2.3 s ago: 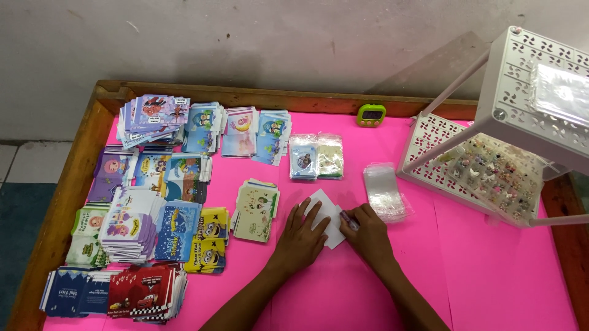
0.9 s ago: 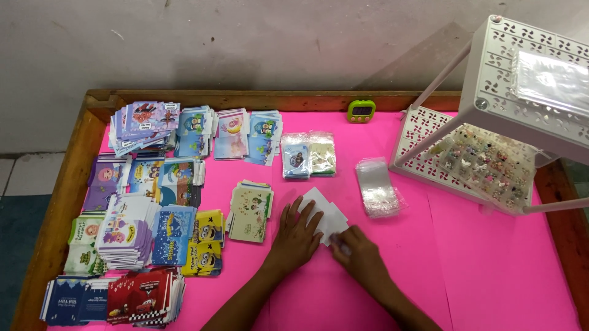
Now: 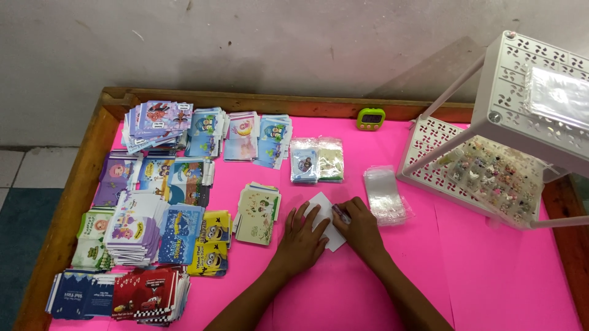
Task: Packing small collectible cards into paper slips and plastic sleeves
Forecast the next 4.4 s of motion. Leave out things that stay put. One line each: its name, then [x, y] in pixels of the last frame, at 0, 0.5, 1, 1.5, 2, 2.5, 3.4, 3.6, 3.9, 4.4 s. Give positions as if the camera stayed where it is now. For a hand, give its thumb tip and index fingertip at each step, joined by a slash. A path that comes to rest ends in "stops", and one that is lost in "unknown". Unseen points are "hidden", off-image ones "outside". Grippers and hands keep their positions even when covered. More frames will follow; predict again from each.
small purple glue stick: [341, 214] [352, 252] [346, 255] [348, 222] [344, 217] [343, 259] [349, 223] [345, 219] [346, 219] [358, 232]
right hand: [336, 215]/[339, 209] [346, 255]/[348, 244] [339, 258]/[341, 248] [342, 222]/[346, 215] [339, 218]/[343, 210] [335, 261]/[337, 251] [339, 223]/[346, 218] [337, 217]/[341, 213] [337, 217]/[342, 213] [352, 235]/[350, 225]

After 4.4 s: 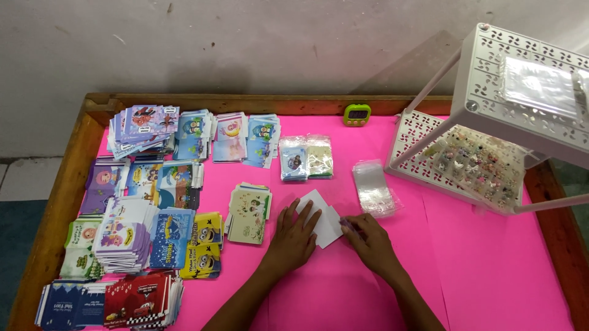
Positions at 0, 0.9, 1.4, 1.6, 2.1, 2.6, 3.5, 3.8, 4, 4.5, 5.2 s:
small purple glue stick: [350, 227] [409, 220] stops
left hand: [315, 235]/[318, 211] [325, 252]/[328, 224] [323, 238]/[327, 226] [322, 234]/[326, 229] [320, 237]/[319, 236] [318, 236]/[324, 236] [318, 239]/[326, 238] stops
right hand: [344, 230]/[342, 220] [397, 222]/[415, 213] [342, 237]/[343, 228] [340, 233]/[342, 231] stops

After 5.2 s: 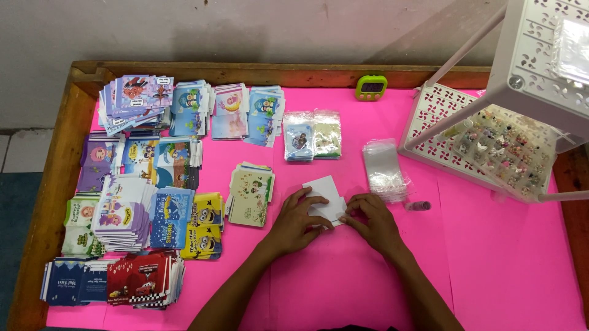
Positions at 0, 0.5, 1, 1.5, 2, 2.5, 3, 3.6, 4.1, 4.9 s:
white and pale green paper envelope slip: [324, 202] [325, 202] [325, 200] [324, 199] [325, 199] [325, 200] [325, 201] [325, 201] [323, 218] [321, 224]
left hand: [322, 229]/[330, 227] [318, 229]/[329, 225] [314, 227]/[330, 222] [316, 228]/[328, 214] [316, 230]/[327, 216] [315, 230]/[327, 216] [316, 227]/[328, 216] [316, 229]/[331, 210] [329, 226]/[329, 216] [331, 220]/[329, 208]
right hand: [342, 220]/[347, 214] [353, 217]/[354, 213] [336, 230]/[343, 242] [326, 231]/[337, 242] [337, 229]/[346, 239] [349, 223]/[358, 233] [341, 228]/[348, 238] [345, 225]/[353, 235] [344, 218]/[345, 198] [341, 221]/[338, 203]

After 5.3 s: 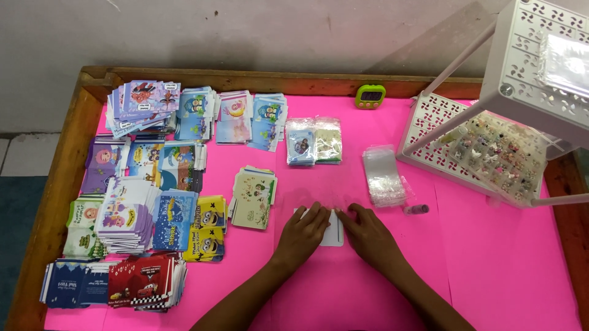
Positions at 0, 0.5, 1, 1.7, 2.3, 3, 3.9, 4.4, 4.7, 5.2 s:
white and pale green paper envelope slip: [319, 227] [319, 227] [318, 228] [318, 228] [319, 228] [329, 242] [326, 249] [333, 242] stops
left hand: [328, 221]/[328, 211] [327, 222]/[329, 213] [320, 226]/[327, 210] [318, 228]/[325, 211] [318, 230]/[323, 211] [328, 222]/[325, 219] [323, 230]/[321, 229] [323, 232]/[320, 230] [329, 223]/[329, 224] [331, 225]/[325, 224]
right hand: [349, 225]/[336, 210] [350, 226]/[338, 213] [348, 229]/[339, 210] [349, 228]/[335, 208] [349, 232]/[343, 210] [340, 220]/[338, 215] [335, 224]/[332, 226] [344, 215]/[341, 218] stops

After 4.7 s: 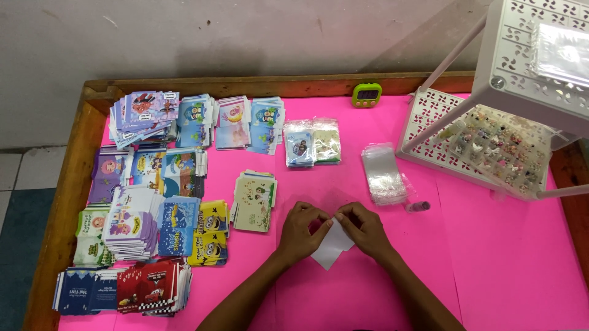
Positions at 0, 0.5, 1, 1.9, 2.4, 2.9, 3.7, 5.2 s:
white and pale green paper envelope slip: [329, 242] [329, 241] [329, 235] [327, 228] [329, 227] [330, 227] [329, 231] [330, 206]
left hand: [327, 222]/[327, 223] [330, 224]/[323, 223] [330, 218]/[323, 213] [316, 212]/[317, 212] [316, 210]/[313, 201] [318, 215]/[325, 205] [316, 212]/[318, 202] [319, 216]/[313, 197]
right hand: [339, 217]/[336, 218] [339, 214]/[337, 217] [342, 217]/[335, 217] [349, 213]/[343, 211] [349, 208]/[345, 205] [349, 207]/[344, 206] [347, 211]/[341, 209] [337, 221]/[334, 216]

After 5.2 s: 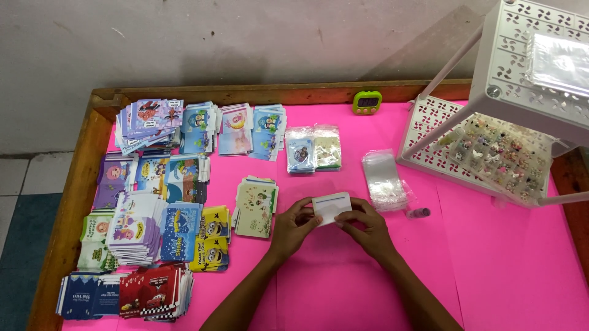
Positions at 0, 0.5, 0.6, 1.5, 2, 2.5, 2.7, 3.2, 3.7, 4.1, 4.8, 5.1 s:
white and pale green paper envelope slip: [332, 209] [337, 206] [335, 207] [336, 207] [338, 207] [336, 205] [335, 204] [334, 201] [337, 201] [334, 201] [344, 206] [344, 206]
left hand: [321, 219]/[315, 200] [330, 225]/[325, 207] [331, 223]/[324, 208] [324, 217]/[320, 205] [326, 218]/[320, 202] [324, 217]/[318, 201] [323, 217]/[317, 201] [323, 214]/[318, 198] [324, 213]/[319, 196] [326, 214]/[321, 200] [333, 219]/[328, 203] [332, 219]/[327, 203]
right hand: [339, 224]/[336, 219] [343, 217]/[348, 206] [341, 218]/[350, 205] [341, 216]/[358, 200] [343, 215]/[359, 200] [343, 215]/[358, 197] [344, 213]/[358, 196] [339, 218]/[356, 189] [343, 215]/[355, 189] [349, 211]/[354, 186] [339, 224]/[348, 192] [337, 224]/[347, 193]

